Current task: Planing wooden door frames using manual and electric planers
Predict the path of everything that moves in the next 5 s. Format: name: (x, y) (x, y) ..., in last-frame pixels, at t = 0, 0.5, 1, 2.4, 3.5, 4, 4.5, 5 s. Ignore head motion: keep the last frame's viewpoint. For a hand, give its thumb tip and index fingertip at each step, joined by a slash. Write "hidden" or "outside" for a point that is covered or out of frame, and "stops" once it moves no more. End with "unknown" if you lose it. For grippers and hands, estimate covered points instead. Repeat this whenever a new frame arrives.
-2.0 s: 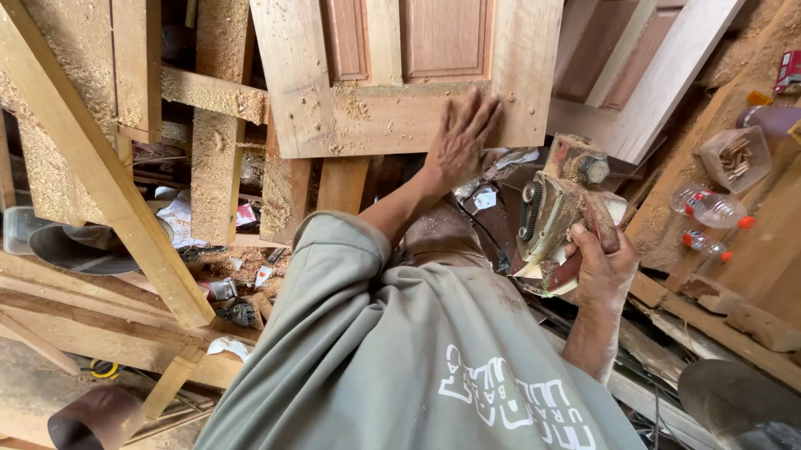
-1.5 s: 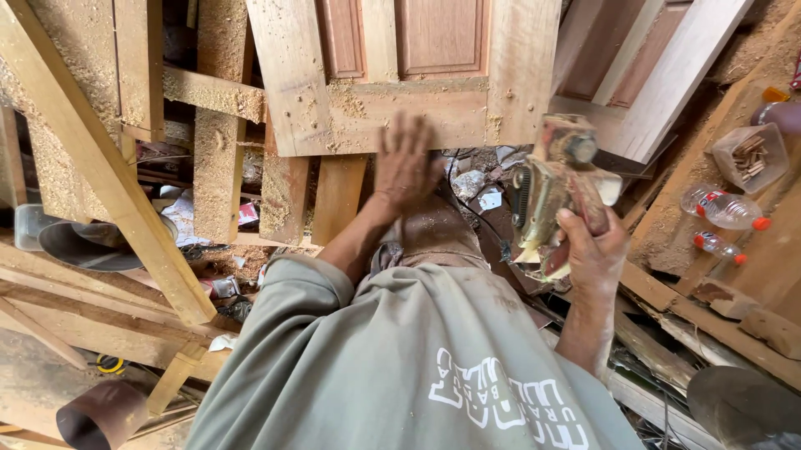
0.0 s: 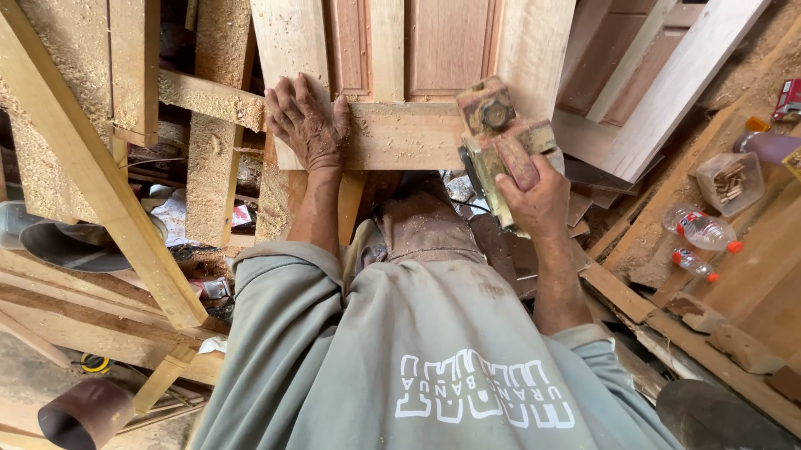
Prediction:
worn electric hand planer: (506, 150) (519, 132) (527, 150) (536, 148) (517, 147) (513, 109) (439, 175) (319, 177)
left hand: (342, 96)/(297, 77) (341, 99)/(295, 78) (341, 100)/(297, 80) (341, 101)/(297, 82) (343, 102)/(300, 81) (339, 104)/(303, 82) (240, 214)/(217, 219) (256, 203)/(254, 207)
right hand: (501, 175)/(513, 176) (512, 149)/(523, 147) (518, 170)/(527, 172) (532, 168)/(542, 168) (514, 164)/(523, 160) (515, 122)/(526, 120) (439, 193)/(454, 177) (334, 205)/(353, 187)

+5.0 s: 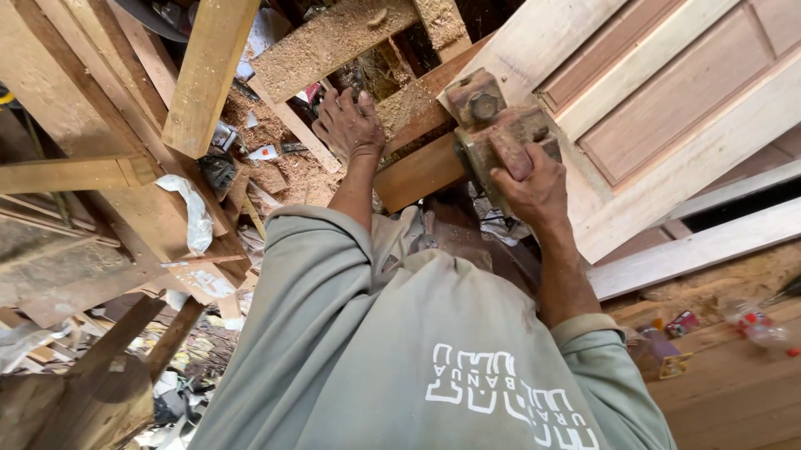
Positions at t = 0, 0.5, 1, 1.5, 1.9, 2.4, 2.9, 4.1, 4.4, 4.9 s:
worn electric hand planer: (501, 138) (479, 103) (498, 98) (508, 95) (538, 70) (604, 261) (606, 309) (614, 289) (612, 269) (579, 229)
left hand: (363, 94)/(350, 93) (371, 97)/(355, 96) (373, 98)/(357, 96) (372, 97)/(359, 99) (374, 96)/(360, 97) (389, 95)/(366, 80) (468, 89)/(451, 64) (391, 121)/(358, 103) (383, 130)/(349, 117) (390, 133)/(357, 121)
right hand: (490, 170)/(517, 170) (469, 130)/(495, 126) (489, 119)/(512, 120) (494, 118)/(517, 129) (522, 87)/(541, 99) (594, 273)/(607, 286) (604, 325)/(605, 325) (607, 315)/(623, 314) (617, 301)/(630, 297) (586, 262)/(604, 257)

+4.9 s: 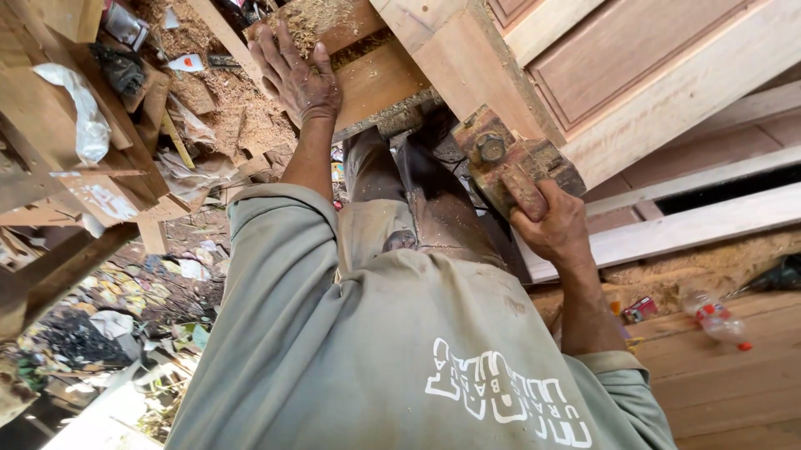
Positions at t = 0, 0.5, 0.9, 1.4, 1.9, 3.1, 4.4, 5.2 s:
worn electric hand planer: (514, 171) (457, 76) (553, 204) (529, 184) (476, 105) (470, 57) (566, 153) (546, 144)
left hand: (318, 43)/(276, 21) (320, 45)/(280, 22) (323, 47)/(279, 27) (321, 45)/(280, 37) (325, 46)/(283, 35) (324, 48)/(281, 29) (325, 51)/(282, 31) (322, 43)/(282, 22)
right hand: (518, 210)/(537, 206) (455, 113)/(465, 98) (553, 240)/(565, 226) (530, 223)/(549, 217) (482, 150)/(500, 143) (473, 94)/(483, 79) (573, 190)/(594, 187) (556, 176)/(569, 160)

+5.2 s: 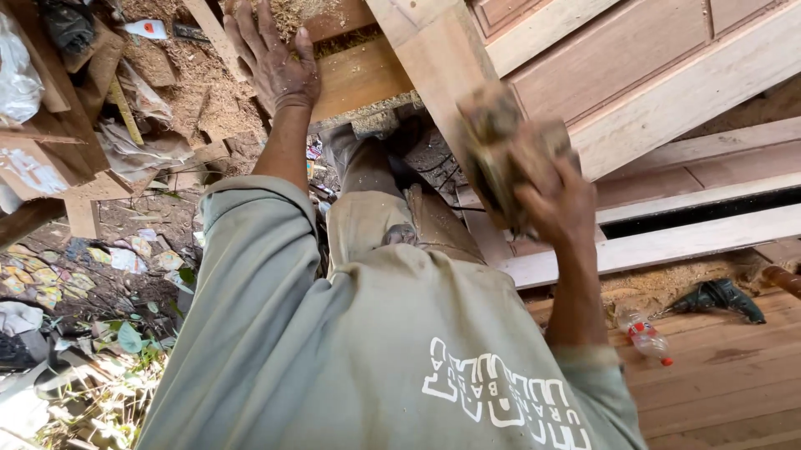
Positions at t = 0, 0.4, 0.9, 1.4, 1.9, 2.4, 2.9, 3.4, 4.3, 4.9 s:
worn electric hand planer: (516, 156) (555, 252) (513, 221) (486, 183) (451, 110) (446, 104) (534, 230) (502, 171) (496, 143) (521, 150)
left hand: (301, 27)/outside (301, 26)/(248, 11) (296, 30)/(265, 18) (298, 32)/(272, 24) (305, 34)/(262, 21) (302, 31)/outside (296, 29)/(246, 7) (298, 32)/(249, 11) (296, 30)/outside (295, 30)/outside
right hand: (523, 188)/(535, 174) (555, 285)/(564, 276) (515, 256)/(526, 254) (488, 219)/(503, 220) (457, 146)/(472, 147) (444, 150)/(448, 136) (534, 263)/(546, 264) (502, 207)/(518, 211) (498, 175)/(515, 140) (527, 188)/(543, 186)

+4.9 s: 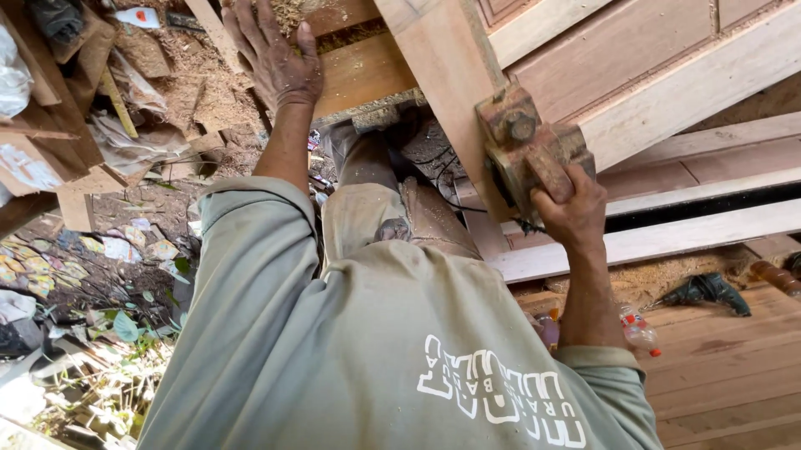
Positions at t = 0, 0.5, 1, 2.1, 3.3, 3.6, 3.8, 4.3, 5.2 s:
worn electric hand planer: (533, 153) (469, 29) (551, 210) (479, 263) (583, 191) (492, 231) (488, 227) (501, 219) (527, 204)
left hand: (303, 23)/outside (301, 25)/outside (316, 35)/outside (489, 59)/outside (483, 26)/outside (480, 26)/outside (482, 26)/outside (483, 30)/outside (476, 36)/outside
right hand: (539, 190)/(554, 189) (479, 32)/(485, 12) (542, 243)/(564, 234) (465, 274)/(465, 278) (599, 185)/(607, 197) (478, 235)/(474, 242) (469, 235)/(463, 244) unknown

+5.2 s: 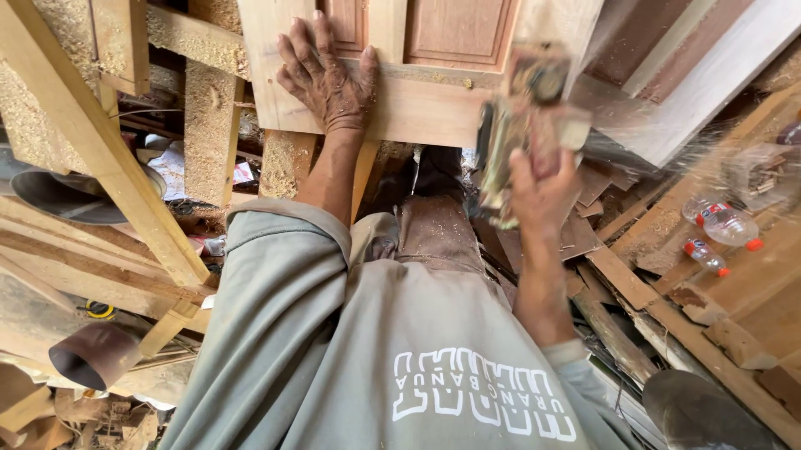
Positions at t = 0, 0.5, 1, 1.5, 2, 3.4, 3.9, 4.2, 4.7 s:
worn electric hand planer: (532, 131) (565, 36) (494, 185) (410, 167) (364, 197) (322, 180) (292, 157) (252, 119) (211, 48)
left hand: (374, 49)/(314, 17) (380, 41)/(321, 8) (268, 166)/(245, 165) (270, 161)/(268, 166) (395, 209)/(396, 199) (216, 142)/(194, 139) (218, 130)/(199, 132) (215, 132)/(198, 133) (210, 134)/(191, 132)
right hand: (521, 150)/(532, 149) (589, 39)/(598, 35) (496, 204)/(511, 198) (416, 186)/(432, 186) (395, 228)/(394, 168) (319, 197)/(336, 199) (285, 190)/(307, 194) (245, 147)/(267, 151) (202, 64)/(228, 55)

